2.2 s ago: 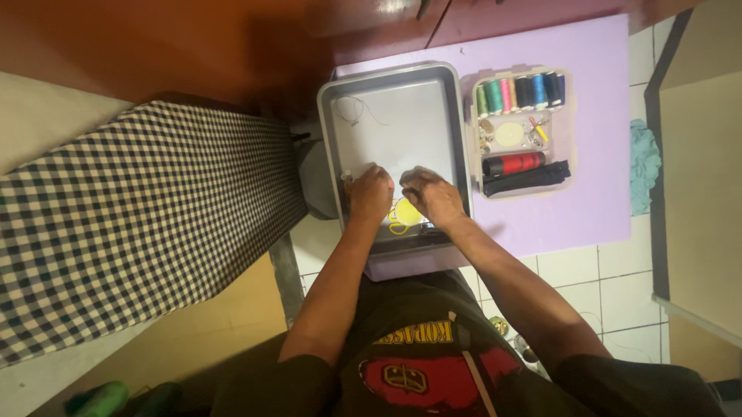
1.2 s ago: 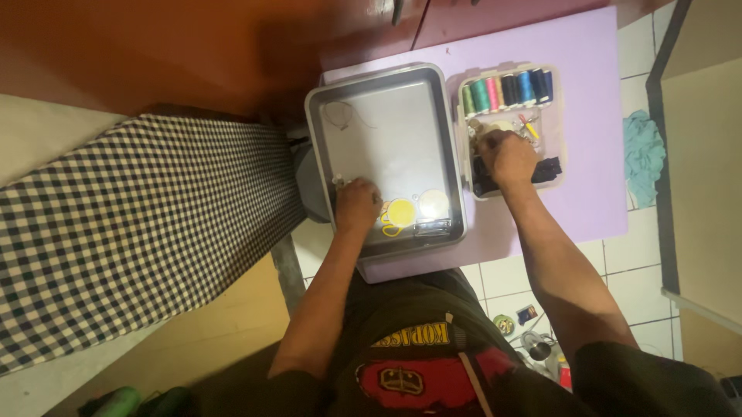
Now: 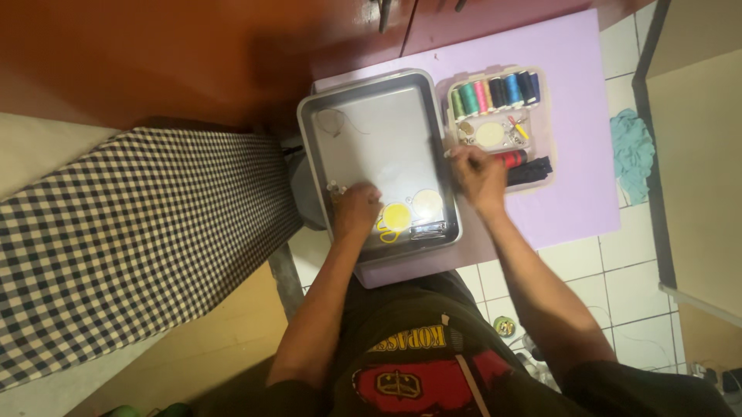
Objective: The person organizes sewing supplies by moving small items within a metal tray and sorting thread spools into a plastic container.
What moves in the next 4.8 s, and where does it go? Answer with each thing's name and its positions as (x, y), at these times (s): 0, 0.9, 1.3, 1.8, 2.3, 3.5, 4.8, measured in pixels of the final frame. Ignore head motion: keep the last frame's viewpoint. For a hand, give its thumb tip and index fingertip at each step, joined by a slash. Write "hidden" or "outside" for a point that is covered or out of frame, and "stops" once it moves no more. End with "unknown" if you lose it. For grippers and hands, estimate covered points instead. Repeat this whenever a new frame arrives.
green button: (386, 198) (402, 187) (418, 187) (473, 128) (463, 128) stops
left hand: (382, 204)/(378, 195) (394, 191)/(391, 187) (411, 189)/(408, 187) (353, 184)/(350, 180) (343, 183)/(343, 183) (395, 182)/(390, 172) (354, 185)/(353, 180)
right hand: (456, 153)/(453, 152) (443, 179)/(438, 169) (423, 187)/(423, 184) (483, 129)/(482, 131) (490, 128)/(490, 130) (409, 183)/(407, 178) (453, 176)/(450, 168)

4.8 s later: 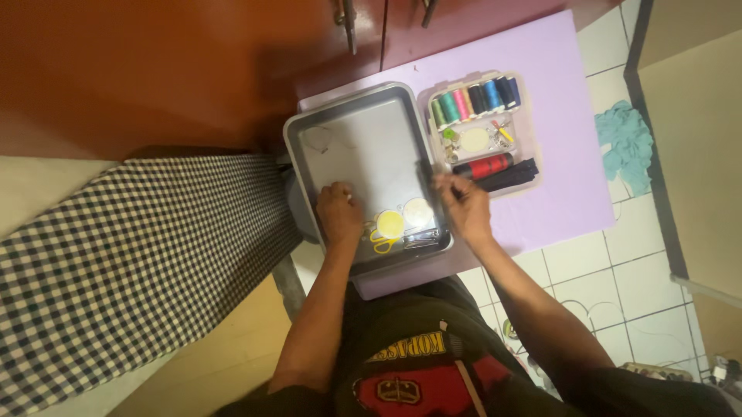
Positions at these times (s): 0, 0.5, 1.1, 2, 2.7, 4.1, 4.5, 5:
small pink piece: hidden (407, 190) (442, 163) (492, 124) stops
left hand: (349, 196)/(348, 192) (405, 194)/(403, 183) (370, 204)/(368, 198) (356, 211)/(355, 207) (360, 210)/(359, 211) (425, 191)/(424, 188) (346, 190)/(346, 185) (347, 204)/(346, 203)
right hand: (444, 181)/(441, 174) (411, 202)/(415, 191) (508, 140)/(510, 137) (435, 173)/(433, 167) (399, 178)/(402, 178) (448, 182)/(447, 179) (460, 156)/(465, 150) (467, 151)/(472, 148)

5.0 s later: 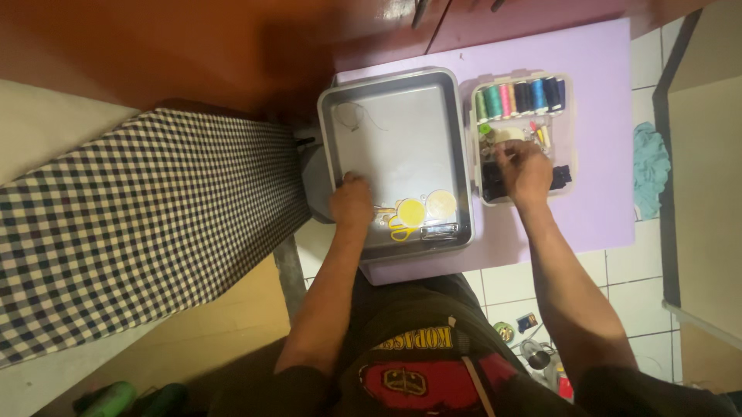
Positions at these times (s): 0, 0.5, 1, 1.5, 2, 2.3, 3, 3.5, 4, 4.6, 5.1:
left hand: (366, 190)/(365, 189) (362, 189)/(362, 187) (364, 186)/(364, 187) (381, 202)/(380, 200) (388, 193)/(384, 194) (417, 189)/(415, 187) (390, 205)/(391, 204) (391, 207)/(391, 203) (393, 208)/(394, 207) (393, 198)/(389, 194) (424, 190)/(425, 184)
right hand: (497, 151)/(502, 149) (452, 181)/(454, 174) (425, 198)/(429, 193) (420, 201)/(424, 196) (414, 199)/(419, 193) (426, 191)/(426, 184) (488, 149)/(492, 147) (495, 150)/(499, 147) (451, 189)/(451, 182) (443, 194)/(443, 184) (431, 198)/(433, 188)

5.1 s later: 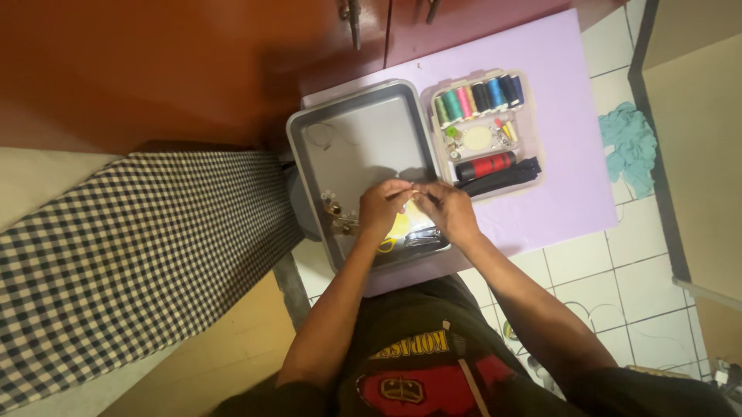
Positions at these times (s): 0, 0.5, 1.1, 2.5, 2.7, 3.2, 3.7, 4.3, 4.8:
left hand: (410, 192)/(410, 186) (399, 201)/(397, 196) (397, 197)/(395, 202) (337, 186)/(336, 192) (338, 185)/(339, 192) (404, 181)/(399, 179) (363, 191)/(360, 183) (346, 192)/(345, 195) (352, 192)/(349, 194)
right hand: (415, 199)/(417, 190) (463, 150)/(464, 145) (459, 155)/(463, 149) (478, 146)/(477, 142) (478, 147)/(479, 138) (414, 187)/(412, 172) (476, 145)/(478, 143) (469, 146)/(477, 142) (439, 165)/(435, 158)

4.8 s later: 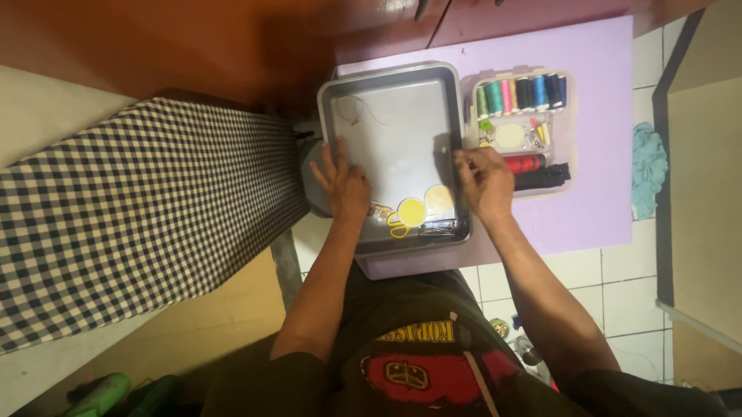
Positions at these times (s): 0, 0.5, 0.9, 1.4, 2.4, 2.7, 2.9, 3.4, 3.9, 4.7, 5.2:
left hand: (364, 181)/(361, 182) (366, 183)/(364, 187) (367, 184)/(364, 185) (377, 181)/(370, 185) (362, 181)/(358, 184) (358, 184)/(355, 187) (354, 176)/(349, 172) (358, 177)/(355, 174) (360, 171)/(355, 176) (390, 173)/(385, 168) (345, 180)/(342, 177)
right hand: (460, 164)/(458, 156) (413, 198)/(411, 189) (380, 182)/(377, 174) (382, 178)/(382, 174) (497, 134)/(506, 135) (506, 135)/(505, 132) (507, 144)/(508, 135) (471, 157)/(469, 148) (410, 183)/(407, 171) (481, 145)/(480, 146) (486, 133)/(493, 127)

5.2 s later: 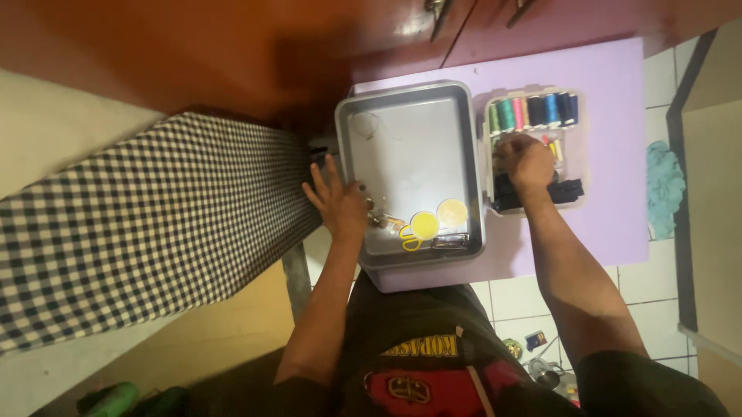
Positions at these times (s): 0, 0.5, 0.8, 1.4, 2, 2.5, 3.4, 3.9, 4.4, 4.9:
gold button: hidden hidden hidden (376, 192) (456, 170) (469, 167) (492, 162) stops
left hand: (360, 195)/(358, 192) (359, 191)/(357, 193) (360, 190)/(359, 191) (376, 193)/(371, 196) (395, 195)/(390, 188) (366, 194)/(365, 185) (416, 189)/(412, 189) (376, 189)/(376, 186) (368, 200)/(367, 198) (390, 197)/(386, 195)
right hand: (498, 148)/(505, 142) (503, 154)/(504, 155) (472, 173)/(472, 168) (430, 198)/(425, 184) (458, 173)/(455, 169) (493, 154)/(496, 153) (426, 187)/(422, 176) (500, 154)/(499, 156) (496, 158)/(500, 155) (447, 189)/(445, 179)

